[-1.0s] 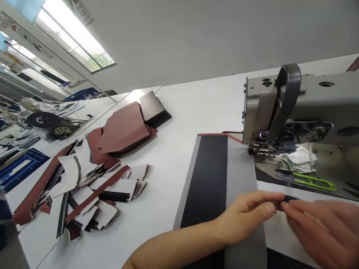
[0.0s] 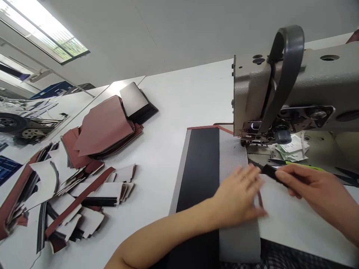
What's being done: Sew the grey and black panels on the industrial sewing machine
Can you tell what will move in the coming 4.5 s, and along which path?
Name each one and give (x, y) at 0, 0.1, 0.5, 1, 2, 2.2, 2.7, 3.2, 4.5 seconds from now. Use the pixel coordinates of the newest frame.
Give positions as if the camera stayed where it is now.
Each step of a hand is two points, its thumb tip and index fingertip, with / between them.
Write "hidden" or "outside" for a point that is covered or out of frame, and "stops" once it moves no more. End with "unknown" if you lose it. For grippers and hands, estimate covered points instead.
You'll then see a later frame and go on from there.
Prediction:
grey and black fabric panel: (213, 191) (213, 189) (214, 194) (216, 189) (213, 179) (213, 179) (213, 178) (213, 177) (215, 170)
small black webbing tab: (269, 172) (272, 165) (249, 166) (250, 166) (245, 151) (249, 151) (249, 151) (245, 149) hidden
left hand: (272, 220)/(277, 202) outside/(304, 258) (243, 177)/(243, 169) (245, 185)/(247, 170) (242, 165)/(243, 156) (242, 164)/(244, 155) (242, 164)/(243, 155) (241, 163)/(243, 153) (268, 161)/(271, 163)
right hand: (273, 176)/(275, 179) (275, 166)/(274, 171) (252, 159)/(262, 169) (252, 161)/(259, 170) (258, 159)/(249, 154) (274, 149)/(273, 150) (285, 149)/(280, 147) (254, 160)/(245, 154) (317, 173)/(307, 164)

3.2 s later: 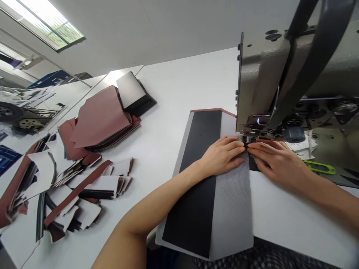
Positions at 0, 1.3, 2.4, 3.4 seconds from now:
grey and black fabric panel: (212, 173) (214, 167) stops
white printed label: hidden hidden (302, 136) (245, 155)
green thread snips: (319, 167) (310, 162) (341, 143) hidden
left hand: (243, 160)/(245, 150) (273, 160)/(275, 162) (298, 153)/(298, 154) (240, 173)/(244, 161)
right hand: (257, 158)/(247, 151) (326, 174)/(314, 164) (349, 152)/(351, 151) unknown

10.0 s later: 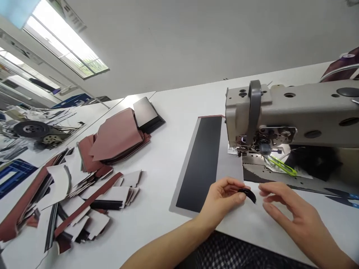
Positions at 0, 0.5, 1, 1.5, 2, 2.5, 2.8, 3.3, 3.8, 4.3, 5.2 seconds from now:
grey and black fabric panel: (210, 163) (210, 163) (213, 162) (214, 160) (215, 159) (216, 150) (216, 146) (214, 147) (215, 142) stops
small black webbing tab: (248, 194) (242, 189) (243, 162) (241, 162) (239, 161) (240, 154) hidden hidden hidden hidden hidden
left hand: (250, 198)/(243, 190) (241, 196)/(242, 186) (232, 167)/(236, 161) (238, 181)/(240, 166) (238, 182)/(239, 167) (236, 168)/(237, 158) (236, 162)/(236, 155) (234, 164)/(237, 159) (235, 166)/(235, 159) (226, 174)/(225, 177) (227, 173)/(236, 170)
right hand: (266, 208)/(263, 192) (246, 195)/(239, 190) (249, 160)/(250, 165) (247, 158)/(250, 165) (252, 172)/(240, 167) (250, 162)/(240, 158) (269, 168)/(259, 172) (273, 163)/(267, 158) (267, 170)/(257, 161) (239, 172)/(238, 174) (248, 173)/(238, 168)

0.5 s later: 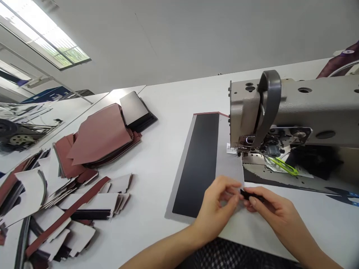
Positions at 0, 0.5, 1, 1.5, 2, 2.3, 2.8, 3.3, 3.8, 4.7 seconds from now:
grey and black fabric panel: (209, 164) (212, 162) (212, 161) (213, 159) (214, 150) (214, 146) (212, 146) (213, 141) stops
small black webbing tab: (247, 195) (243, 162) (242, 162) (241, 161) (240, 154) hidden hidden hidden hidden hidden
left hand: (245, 202)/(245, 190) (233, 168)/(237, 161) (239, 183)/(240, 167) (239, 183)/(239, 167) (236, 168)/(237, 157) (236, 163)/(236, 155) (234, 165)/(236, 159) (236, 167)/(235, 159) (227, 175)/(226, 178) (227, 174)/(236, 171)
right hand: (250, 200)/(242, 193) (250, 160)/(250, 165) (247, 158)/(250, 164) (253, 173)/(241, 167) (251, 162)/(241, 158) (273, 170)/(263, 174) (275, 163)/(269, 157) (270, 170)/(259, 162) (241, 173)/(239, 175) (250, 174)/(238, 169)

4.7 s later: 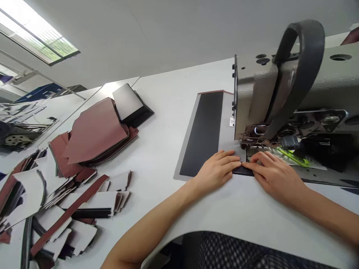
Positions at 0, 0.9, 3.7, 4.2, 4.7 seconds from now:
grey and black fabric panel: (212, 133) (213, 126) (207, 160) (204, 159) (204, 160)
left hand: (231, 169)/(241, 165) (232, 152)/(242, 151) (199, 164)/(200, 157) (232, 188)/(226, 162) (230, 186)/(237, 182)
right hand: (256, 167)/(243, 163) (254, 156)/(244, 152) unknown

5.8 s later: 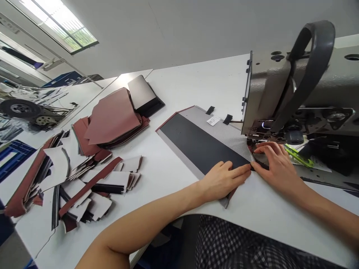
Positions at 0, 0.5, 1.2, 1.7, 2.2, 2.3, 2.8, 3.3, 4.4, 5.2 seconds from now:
grey and black fabric panel: (205, 146) (204, 145) (203, 144) (205, 146) (205, 145) (205, 144) (205, 145) (205, 130) (197, 151) (196, 144)
left hand: (240, 180)/(248, 172) (243, 181)/(246, 174) (243, 181)/(246, 175) (241, 181)/(249, 176) (242, 182)/(249, 174) (242, 181)/(249, 174) (242, 181)/(249, 173) (242, 159)/(248, 154) (248, 159)/(255, 160) (242, 158)/(251, 157)
right hand: (253, 161)/(256, 156) (253, 162)/(254, 166) (262, 171)/(247, 163) (259, 165)/(253, 164) (258, 165)/(250, 165) (258, 165)/(250, 165) (261, 169)/(250, 165) (261, 156)/(248, 148) (254, 182)/(251, 173) (257, 171)/(249, 167)

